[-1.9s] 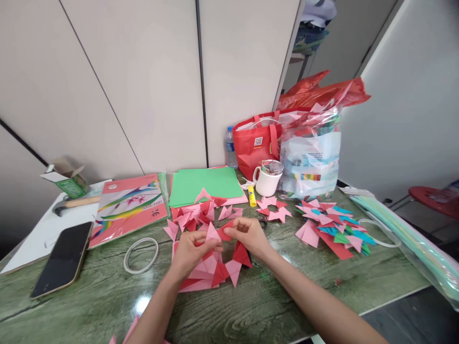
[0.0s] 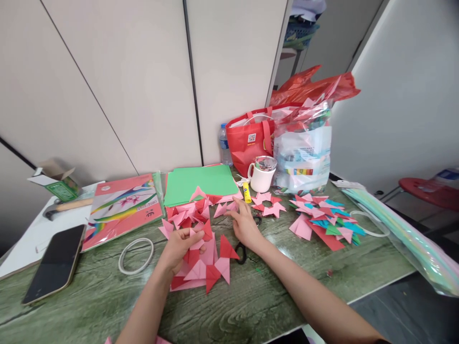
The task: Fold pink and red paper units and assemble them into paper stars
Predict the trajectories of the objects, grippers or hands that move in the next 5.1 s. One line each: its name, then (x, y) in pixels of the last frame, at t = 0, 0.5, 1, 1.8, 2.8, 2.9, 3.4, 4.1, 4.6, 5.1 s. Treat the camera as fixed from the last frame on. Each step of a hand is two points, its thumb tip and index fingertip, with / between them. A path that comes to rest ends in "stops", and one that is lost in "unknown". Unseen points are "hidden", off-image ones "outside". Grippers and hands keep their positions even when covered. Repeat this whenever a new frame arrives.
pink and red paper star ring: (209, 256) (207, 249) (200, 235) (196, 232) (204, 242) (204, 242) (207, 249) (210, 253) (213, 246) (214, 244)
folded pink paper unit: (232, 207) (233, 218) (229, 221) (220, 230) (234, 209) (238, 207) (229, 213) (231, 217) (231, 214) (235, 216)
left hand: (207, 234)/(203, 240) (200, 227)/(199, 230) (189, 219)/(187, 219) (183, 218)/(180, 218) (195, 221)/(193, 220) (195, 222)/(193, 222) (201, 228)/(200, 229) (205, 229)/(205, 227) (203, 233)/(203, 227) (203, 233)/(200, 224)
right hand: (238, 221)/(225, 216) (231, 219)/(226, 217) (223, 223)/(221, 222) (212, 248)/(208, 246) (230, 213)/(230, 199) (232, 210)/(229, 204) (227, 214)/(221, 208) (223, 222)/(223, 210) (228, 215)/(232, 206) (238, 219)/(241, 213)

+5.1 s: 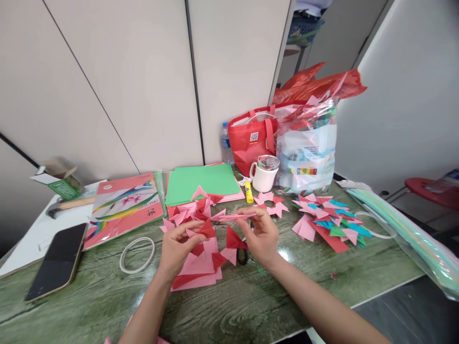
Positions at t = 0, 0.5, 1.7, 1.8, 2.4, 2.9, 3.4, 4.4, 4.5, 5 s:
pink and red paper star ring: (215, 245) (210, 237) (207, 232) stops
folded pink paper unit: (237, 217) (231, 219) (222, 233) stops
left hand: (204, 234)/(201, 225) (202, 224)/(199, 222) (209, 236)/(211, 230) (210, 237)/(212, 231) (210, 236)/(210, 229) (209, 236)/(210, 230) (209, 234)/(210, 229) (209, 236)/(211, 232) stops
right hand: (239, 220)/(243, 214) (237, 223)/(240, 215) (229, 238)/(231, 235) (229, 238)/(229, 237) (227, 239)/(225, 238) (226, 239)/(224, 238) (226, 241)/(223, 240) (228, 238)/(222, 239) (228, 236)/(224, 234) (228, 236)/(224, 229)

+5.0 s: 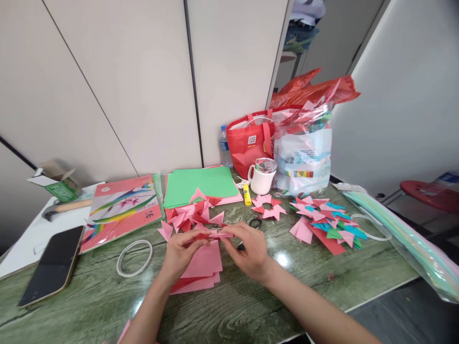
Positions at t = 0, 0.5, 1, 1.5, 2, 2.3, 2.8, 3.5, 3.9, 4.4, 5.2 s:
left hand: (207, 240)/(211, 236) (208, 241)/(213, 238) (208, 239)/(212, 236) (208, 239)/(211, 242) (209, 240)/(212, 231) (209, 240)/(212, 231) (210, 240)/(208, 217) (208, 239)/(205, 236) stops
right hand: (226, 238)/(222, 231) (225, 239)/(221, 236) (225, 241)/(219, 239) (224, 243)/(218, 241) (223, 240)/(215, 241) (220, 240)/(213, 243) (215, 235)/(211, 236) (213, 232)/(211, 235) (221, 234)/(215, 234) (223, 238)/(219, 240) (223, 235)/(220, 237)

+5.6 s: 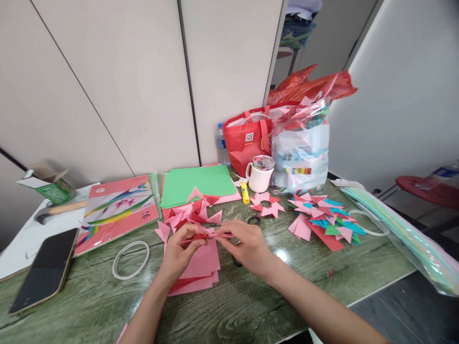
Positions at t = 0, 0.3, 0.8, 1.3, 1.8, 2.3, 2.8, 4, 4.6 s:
pink and red paper star ring: (202, 234) (203, 234) (201, 231) (202, 235) (205, 235) (207, 234) (208, 239) (211, 247) (212, 242)
folded pink paper unit: (213, 233) (211, 233) (209, 224) (202, 220) (202, 219) (202, 218) (205, 215) (203, 218) (201, 217)
left hand: (206, 239)/(203, 236) (206, 239)/(203, 237) (200, 232)/(196, 232) (197, 230)/(196, 229) (198, 230)/(196, 229) (201, 231)/(200, 233) (201, 232)/(200, 233) (204, 235)/(207, 242) (202, 232)/(203, 233)
right hand: (219, 236)/(215, 237) (215, 237)/(210, 238) (211, 224)/(208, 222) (203, 222)/(205, 220) (202, 223)/(209, 221) (202, 221)/(209, 220) (201, 220)/(202, 219) (196, 227)/(198, 226) (201, 231)/(197, 216)

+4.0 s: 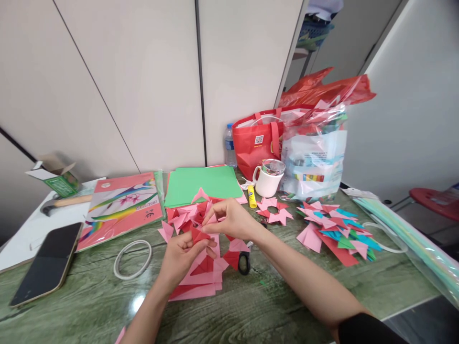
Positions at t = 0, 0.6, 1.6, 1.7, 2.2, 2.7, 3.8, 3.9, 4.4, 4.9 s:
pink and red paper star ring: (217, 252) (218, 247) (203, 234) (204, 234) (203, 234) (203, 236) (203, 235) (203, 235) (202, 231) (203, 230)
folded pink paper unit: (209, 221) (208, 220) (189, 229) (189, 229) (188, 229) (188, 230) (189, 228) stops
left hand: (210, 239)/(213, 246) (208, 236)/(209, 237) (199, 232)/(198, 229) (198, 233)/(196, 228) (196, 233)/(194, 229) (194, 233)/(193, 228) (196, 232)/(195, 227) (196, 231)/(196, 227) (196, 231)/(201, 235) (197, 231)/(203, 235)
right hand: (202, 230)/(204, 229) (207, 234)/(204, 218) (207, 228)/(207, 231) (207, 229)/(207, 232) (207, 230)/(206, 232) (204, 228)/(205, 231) (205, 228)/(205, 231) (205, 228)/(205, 231) (206, 227)/(208, 231) (205, 227)/(210, 234)

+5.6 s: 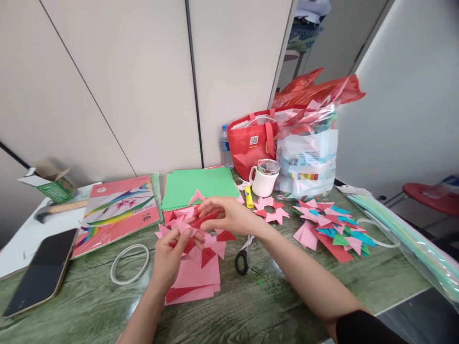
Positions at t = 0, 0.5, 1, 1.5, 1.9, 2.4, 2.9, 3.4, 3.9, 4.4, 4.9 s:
pink and red paper star ring: (204, 241) (207, 244) (205, 242) (206, 247) (202, 240) (208, 246) (205, 244) (205, 246) (208, 251) (215, 264) (218, 265)
folded pink paper unit: (185, 228) (187, 230) (187, 224) (186, 229) (183, 224) (187, 236) (185, 228) (184, 230) (191, 234) (202, 243) (203, 245)
left hand: (193, 230)/(200, 233) (195, 231)/(200, 233) (194, 229)/(197, 228) (198, 234)/(200, 234) (192, 228)/(194, 227) (201, 234)/(203, 240) (195, 233)/(201, 238) (195, 234)/(197, 236) (203, 239)/(204, 240) (214, 251)/(217, 262) (215, 254)/(216, 264)
right hand: (201, 229)/(198, 217) (202, 222)/(216, 226) (200, 214)/(212, 221) (199, 218)/(215, 221) (199, 215)/(201, 212) (201, 222)/(207, 222) (199, 217)/(207, 218) (198, 218)/(206, 218) (204, 224)/(215, 224) (216, 238)/(225, 237) (217, 239)/(225, 238)

